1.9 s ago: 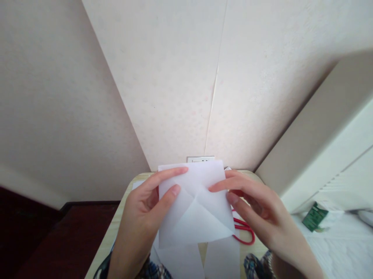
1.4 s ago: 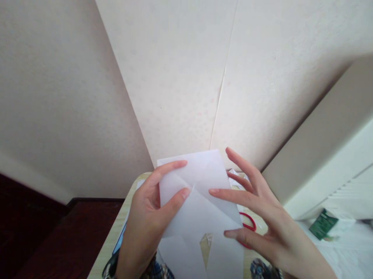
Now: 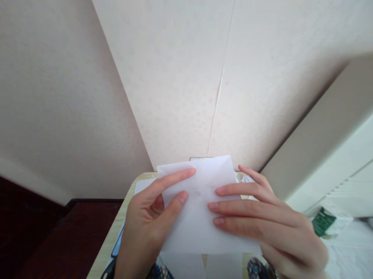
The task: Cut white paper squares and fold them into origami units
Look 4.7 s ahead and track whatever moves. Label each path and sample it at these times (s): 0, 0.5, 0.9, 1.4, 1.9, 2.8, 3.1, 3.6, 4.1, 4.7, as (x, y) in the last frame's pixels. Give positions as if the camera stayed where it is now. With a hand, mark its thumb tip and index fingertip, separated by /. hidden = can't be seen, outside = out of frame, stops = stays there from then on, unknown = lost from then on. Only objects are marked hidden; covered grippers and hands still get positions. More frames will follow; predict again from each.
creased white paper square: (202, 205) (202, 208) (205, 214) (204, 210) (210, 224) (204, 228) (203, 227) (201, 217) (203, 224) (203, 227)
left hand: (193, 188)/(194, 176) (189, 189)/(194, 178) (190, 188)/(198, 185) unknown
right hand: (245, 235)/(213, 231) (241, 226)/(217, 224) (235, 228)/(222, 218) (230, 206)/(216, 195) (231, 207)/(214, 202) (228, 215)/(204, 220) (225, 216)/(200, 221) (234, 212)/(206, 211) (235, 208)/(218, 209) (229, 229)/(208, 234)

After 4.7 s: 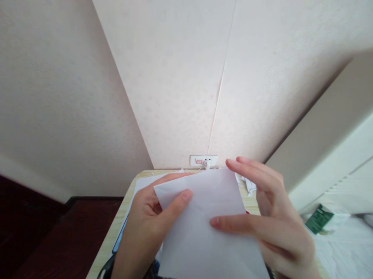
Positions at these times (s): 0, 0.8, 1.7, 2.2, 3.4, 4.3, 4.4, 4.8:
creased white paper square: (205, 222) (211, 200) (217, 195) (216, 198) (211, 199) (214, 198) (214, 195) (210, 200)
right hand: (231, 224)/(210, 228) (225, 186)/(224, 193) (233, 181)/(227, 186) (229, 185)/(233, 198) (231, 181)/(243, 186) (235, 178)/(246, 181) (234, 178)/(244, 173) (231, 177)/(233, 186)

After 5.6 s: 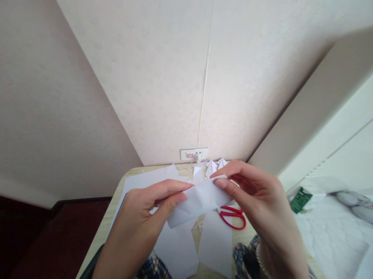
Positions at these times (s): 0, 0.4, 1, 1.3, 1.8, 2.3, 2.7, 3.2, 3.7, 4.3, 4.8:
creased white paper square: (199, 201) (196, 203) (196, 206) (200, 210) (212, 206) (198, 193) (204, 195) (200, 206) (193, 214) (191, 195) (187, 204)
left hand: (185, 191)/(199, 186) (182, 193)/(197, 189) (183, 197)/(199, 194) (191, 196)/(204, 194) (201, 197)/(211, 205) (184, 186)/(186, 202) (191, 188)/(190, 202) (198, 194)/(196, 200) (197, 189)/(200, 188) (186, 180)/(192, 181) (180, 178)/(183, 180)
right hand: (213, 176)/(215, 184) (211, 176)/(213, 188) (211, 177)/(212, 189) (211, 179)/(210, 189) (220, 179)/(218, 192) (227, 173)/(234, 166) (216, 177)/(218, 183) (218, 178)/(227, 200) (209, 181)/(212, 193) (200, 181)/(203, 192) (197, 182)/(202, 199)

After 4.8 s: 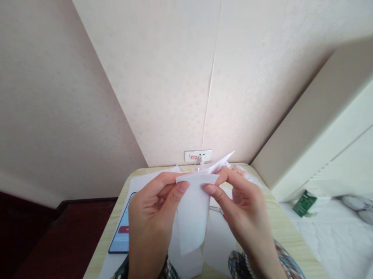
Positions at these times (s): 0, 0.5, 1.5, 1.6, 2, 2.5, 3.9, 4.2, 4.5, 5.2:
creased white paper square: (196, 201) (205, 194) (199, 179) (199, 178) (189, 172) (185, 165) (212, 208) (207, 215) (202, 217) (203, 202)
left hand: (189, 177)/(191, 180) (195, 178)/(196, 180) (184, 173)/(191, 180) (189, 174)/(193, 177) (185, 175)/(180, 185) (177, 169)/(174, 171) (191, 183)/(195, 178) (187, 183)/(189, 181) (179, 181)/(183, 182) (194, 184)/(186, 186)
right hand: (204, 181)/(210, 197) (207, 179)/(215, 198) (207, 178)/(209, 201) (208, 177)/(211, 200) (205, 180)/(206, 196) (206, 177)/(214, 195) (223, 173)/(218, 181) (222, 175)/(216, 174) (215, 177)/(212, 186) (208, 186)/(205, 183)

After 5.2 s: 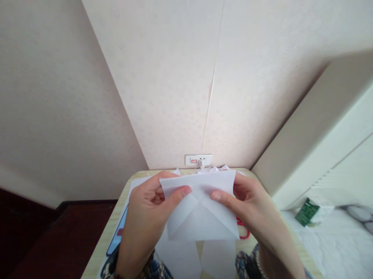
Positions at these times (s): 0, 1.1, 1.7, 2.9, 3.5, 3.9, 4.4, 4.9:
creased white paper square: (200, 205) (201, 192) (189, 196) (202, 191) (207, 189) (205, 192) stops
left hand: (193, 187)/(185, 189) (189, 184)/(184, 189) (177, 177)/(174, 169) (188, 181)/(195, 171) (201, 187)/(201, 178) (188, 179)/(197, 178) (180, 174)/(201, 176) (177, 172)/(199, 175)
right hand: (206, 189)/(203, 187) (213, 183)/(224, 199) (219, 213)/(194, 206) (216, 185)/(219, 193) (215, 179)/(222, 186) stops

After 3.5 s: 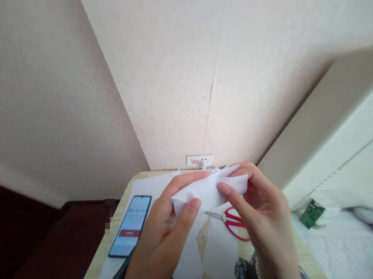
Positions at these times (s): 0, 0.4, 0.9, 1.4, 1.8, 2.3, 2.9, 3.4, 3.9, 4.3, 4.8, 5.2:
creased white paper square: (209, 192) (206, 196) (204, 197) (204, 196) (204, 195) (204, 194) (212, 210) (211, 215) (195, 197) (201, 204) (199, 204) (200, 207)
left hand: (202, 191)/(202, 180) (189, 182)/(198, 181) (181, 178)/(202, 179) (177, 175)/(200, 178) (177, 177)/(193, 180) (181, 179)/(192, 179) (198, 197)/(209, 205) (204, 201)/(209, 208) (180, 188)/(181, 199) (187, 192)/(189, 207) (186, 191)/(189, 204) (189, 191)/(193, 204)
right hand: (217, 182)/(223, 189) (220, 181)/(222, 190) (218, 183)/(222, 190) (219, 182)/(224, 190) (230, 174)/(227, 187) (230, 174)/(233, 172) (227, 183)/(229, 190) (224, 191)/(222, 200) (230, 179)/(237, 190) (214, 184)/(220, 190) (209, 186)/(215, 194) (205, 191)/(216, 206)

